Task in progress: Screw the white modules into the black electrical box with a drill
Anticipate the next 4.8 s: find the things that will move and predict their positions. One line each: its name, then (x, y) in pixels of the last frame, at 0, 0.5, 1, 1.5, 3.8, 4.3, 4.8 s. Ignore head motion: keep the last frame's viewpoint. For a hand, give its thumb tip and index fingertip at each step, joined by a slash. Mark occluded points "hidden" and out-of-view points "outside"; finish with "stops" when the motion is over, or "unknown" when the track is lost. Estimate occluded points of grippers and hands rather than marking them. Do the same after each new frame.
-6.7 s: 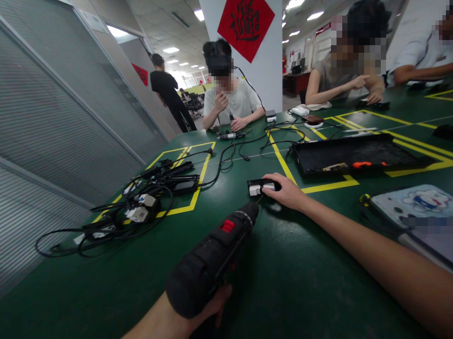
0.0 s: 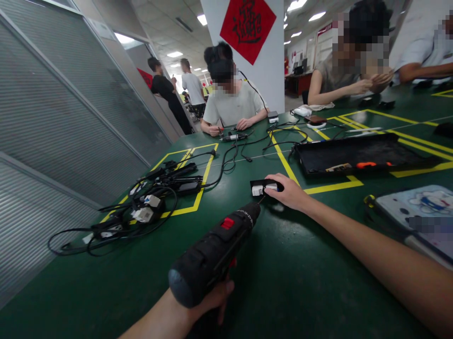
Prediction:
left hand: (233, 283)/(235, 282) (234, 283)/(237, 281) (233, 283)/(233, 290) (235, 285)/(232, 295) (231, 281)/(229, 298) (234, 284)/(233, 300) (234, 282)/(238, 267)

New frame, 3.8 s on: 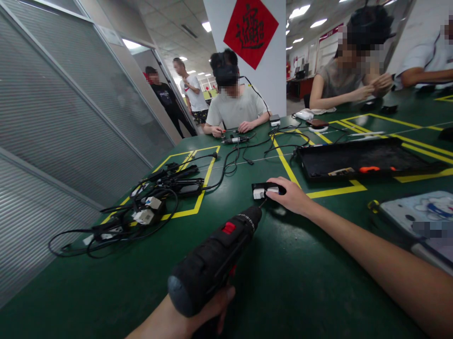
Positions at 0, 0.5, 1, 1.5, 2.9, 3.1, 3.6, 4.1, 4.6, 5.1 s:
left hand: (231, 288)/(228, 306) (234, 292)/(233, 308) (234, 289)/(238, 273) (237, 295)/(235, 306) (236, 291)/(234, 299) (235, 294)/(233, 301) (235, 292)/(238, 289) (237, 295)/(238, 302) (232, 289)/(234, 299) unknown

